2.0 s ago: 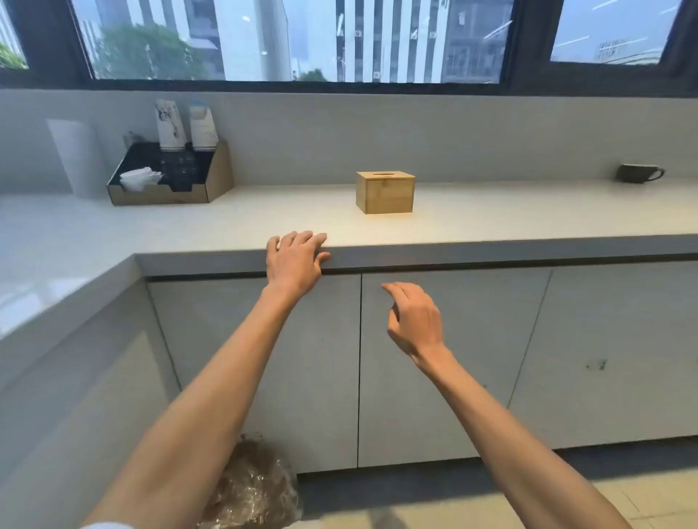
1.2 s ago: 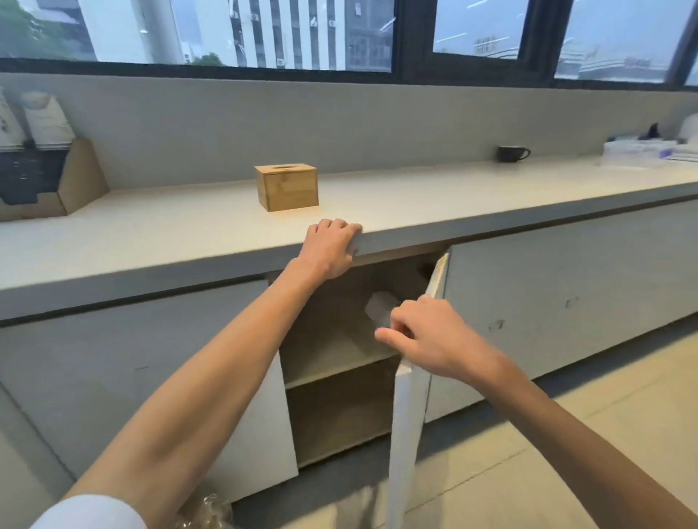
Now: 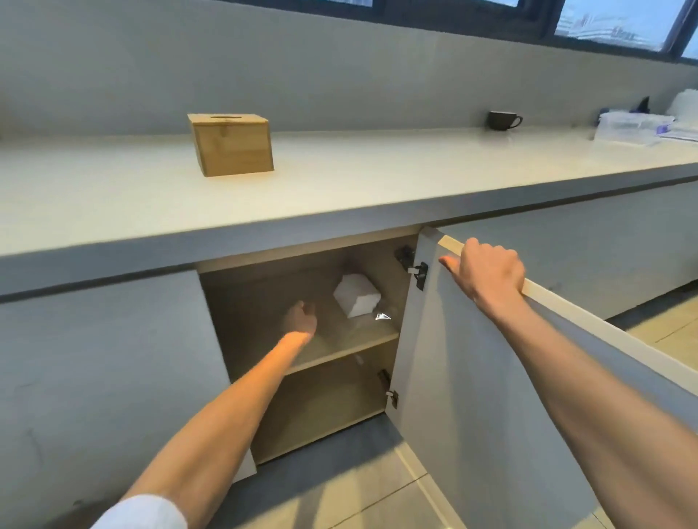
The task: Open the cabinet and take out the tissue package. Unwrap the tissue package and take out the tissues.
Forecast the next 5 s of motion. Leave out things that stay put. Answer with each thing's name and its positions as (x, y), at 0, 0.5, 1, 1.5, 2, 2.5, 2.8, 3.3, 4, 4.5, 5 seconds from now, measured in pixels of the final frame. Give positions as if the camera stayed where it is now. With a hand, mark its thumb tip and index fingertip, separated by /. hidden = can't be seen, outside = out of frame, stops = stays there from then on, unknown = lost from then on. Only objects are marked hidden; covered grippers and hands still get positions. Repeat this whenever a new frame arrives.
white cabinet door: (496, 404) (495, 400) (500, 397) (506, 400) (498, 400) (435, 440) (350, 435) (328, 367) (339, 338) stops
clear plastic bag: (361, 299) (361, 299) (367, 295) (372, 294) (354, 363) (314, 337) (202, 236) (112, 188) outside hidden hidden
stack of white tissues: (357, 294) (357, 294) (365, 289) (369, 288) (353, 339) (326, 273) (238, 176) (153, 147) (107, 23) hidden outside
left hand: (310, 304)/(306, 304) (365, 269)/(341, 294) (380, 278)/(365, 292) (381, 282)/(375, 292) (353, 342)/(353, 346) (319, 296)/(320, 297) (217, 197)/(223, 202) (126, 157)/(134, 167) outside unknown
right hand: (444, 254)/(476, 262) (445, 250)/(477, 257) (446, 249)/(478, 256) (446, 249)/(479, 255) (457, 262)/(479, 260) (459, 362)/(453, 315) (302, 368)/(304, 324) (234, 298)/(253, 218) (240, 239)/(253, 228) unknown

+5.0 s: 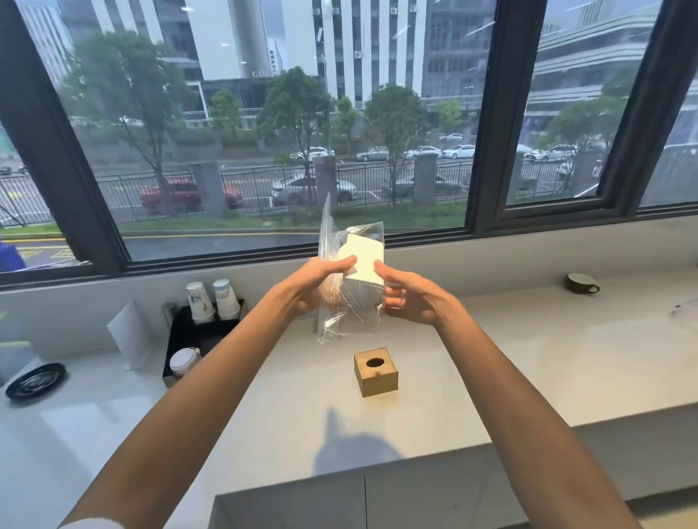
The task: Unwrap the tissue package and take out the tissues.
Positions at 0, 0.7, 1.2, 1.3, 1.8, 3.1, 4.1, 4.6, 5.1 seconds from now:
clear plastic bag: (351, 273) (413, 247) (400, 249) (394, 243) (403, 210) (442, 194) (435, 300) (428, 293) (427, 293)
stack of white tissues: (363, 260) (444, 268) (400, 270) (386, 261) (407, 234) (444, 217) (436, 309) (433, 303) (428, 308)
left hand: (362, 261)/(354, 264) (370, 223)/(367, 224) (399, 214)/(399, 213) (397, 210)/(397, 209) (389, 175)/(389, 173) (417, 159)/(415, 159) (412, 289)/(412, 291) (403, 280)/(403, 284) (400, 288)/(403, 284)
right hand: (370, 267)/(369, 286) (449, 278)/(436, 274) (458, 300)/(458, 293) (461, 248)/(467, 239) (423, 178)/(425, 178) (476, 164)/(473, 166) (460, 290)/(459, 290) (420, 272)/(418, 272) (403, 284)/(403, 278)

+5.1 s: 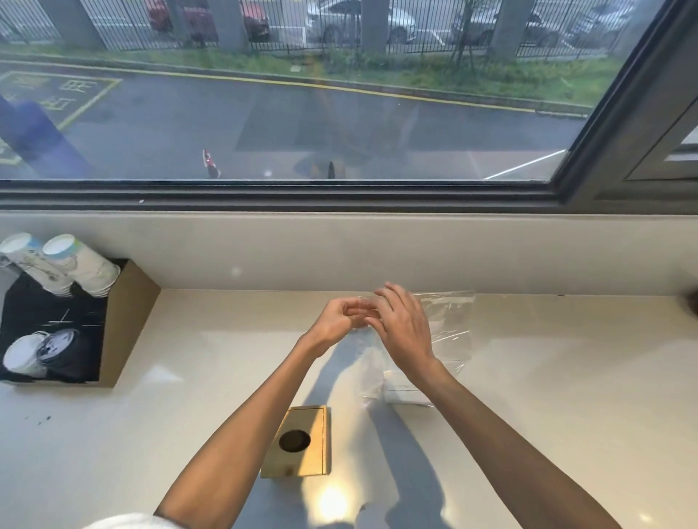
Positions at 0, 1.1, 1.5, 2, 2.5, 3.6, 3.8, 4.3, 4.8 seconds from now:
clear plastic bag: (414, 349) (415, 352) (413, 353) (413, 350) (413, 344) (413, 334) (414, 328) (403, 326) (429, 332)
stack of white tissues: (406, 387) (407, 389) (406, 384) (407, 383) (403, 375) (414, 354) (415, 349) (411, 348) (425, 353)
left hand: (365, 324)/(375, 311) (365, 320)/(378, 311) (366, 311)/(376, 310) (380, 316)/(384, 313) (386, 313)/(388, 310) (392, 313)/(391, 318) (395, 314)/(394, 319) (374, 315)/(376, 316) (421, 291)/(423, 289)
right hand: (371, 318)/(375, 303) (378, 306)/(381, 308) (387, 302)/(396, 292) (411, 296)/(414, 297) (412, 313)/(414, 309) (445, 295)/(448, 293) (438, 311)/(445, 296) (436, 304)/(460, 278) (445, 317)/(442, 315)

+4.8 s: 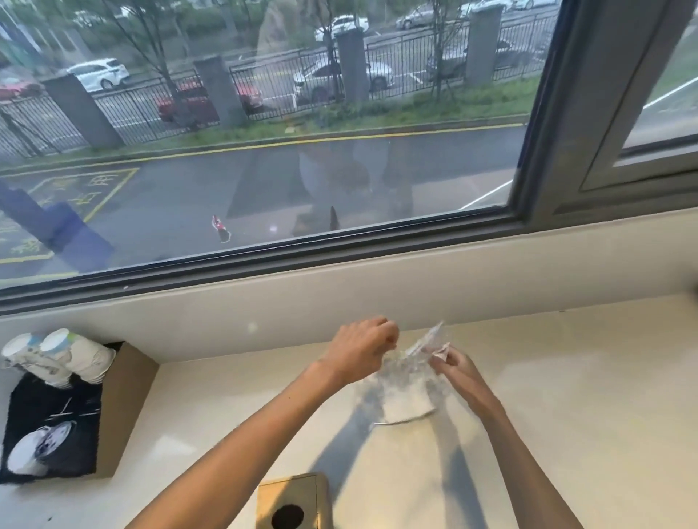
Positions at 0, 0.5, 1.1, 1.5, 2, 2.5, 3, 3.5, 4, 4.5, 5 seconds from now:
clear plastic bag: (408, 380) (350, 323) (353, 260) (297, 229) (308, 238) (262, 185) (374, 383) (405, 473) (382, 448) (371, 442) (369, 437)
stack of white tissues: (407, 404) (355, 381) (350, 358) (325, 341) (372, 381) (333, 348) (393, 474) (404, 500) (386, 484) (384, 482) (385, 477)
left hand: (389, 338)/(391, 336) (246, 219)/(284, 181) (289, 38)/(295, 37) outside outside unknown
right hand: (427, 359)/(424, 357) (392, 258)/(379, 254) (376, 83)/(358, 100) (328, 29)/(325, 41) outside/(328, 7) outside (497, 194)/(463, 178) (533, 436)/(511, 405) (402, 478)/(410, 426) (432, 442)/(397, 380) (421, 416)/(410, 395)

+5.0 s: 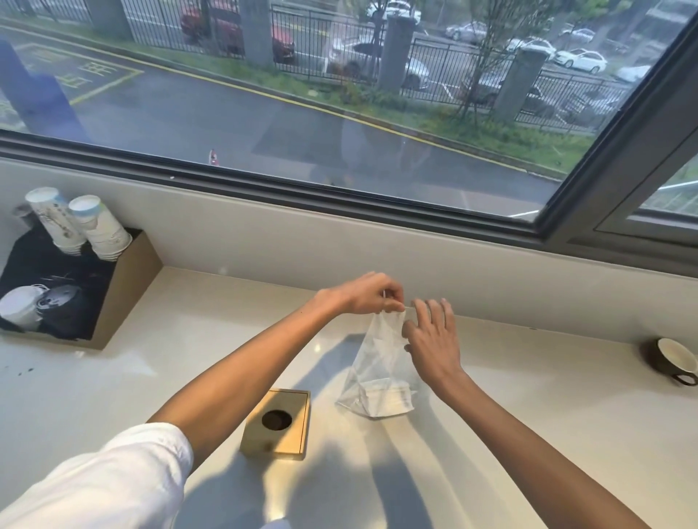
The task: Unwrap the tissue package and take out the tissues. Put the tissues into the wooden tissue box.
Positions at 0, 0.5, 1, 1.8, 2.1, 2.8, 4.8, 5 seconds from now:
clear plastic bag: (380, 365) (393, 345) (475, 231) (456, 273) (389, 193) (246, 102) (164, 408) (164, 408)
stack of white tissues: (386, 398) (381, 376) (401, 270) (384, 227) (300, 115) (286, 70) (345, 463) (345, 463)
left hand: (403, 305)/(397, 307) (313, 301)/(324, 305) (368, 244)/(404, 246) (417, 162)/(410, 150) (326, 28)/(332, 2) outside (136, 441)/(104, 454) (227, 396)/(230, 392)
right hand: (422, 362)/(419, 343) (429, 327)/(427, 325) (595, 152)/(599, 164) (554, 283)/(530, 263) (360, 160)/(346, 120) (297, 68)/(290, 75) (362, 461)/(375, 467) (327, 397)/(326, 398)

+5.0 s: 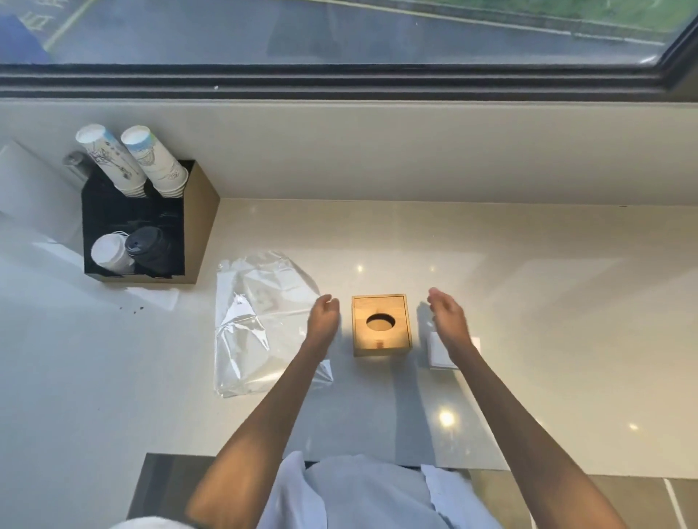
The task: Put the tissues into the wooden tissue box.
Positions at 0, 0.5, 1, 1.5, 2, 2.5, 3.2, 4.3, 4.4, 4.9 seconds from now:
stack of white tissues: (450, 351) (450, 351) (450, 351) (450, 351) (450, 351) (450, 354) (472, 351) (469, 304) (469, 305) (479, 369)
wooden tissue box: (381, 325) (380, 278) stops
left hand: (334, 304)/(331, 302) (359, 279)/(373, 268) (355, 290)/(369, 270) (361, 283)/(366, 268) (395, 319)/(400, 318) (438, 364)/(426, 347) (454, 368)/(452, 336) (458, 306)/(449, 305) (455, 307)/(445, 302) (450, 377)/(464, 357)
right hand: (431, 293)/(425, 296) (408, 259)/(388, 275) (391, 304)/(392, 285) (392, 220)/(396, 227) (478, 322)/(478, 324) (473, 363)/(475, 344) (490, 373)/(491, 344) (483, 305)/(482, 306) (483, 305)/(486, 302) (501, 385)/(503, 350)

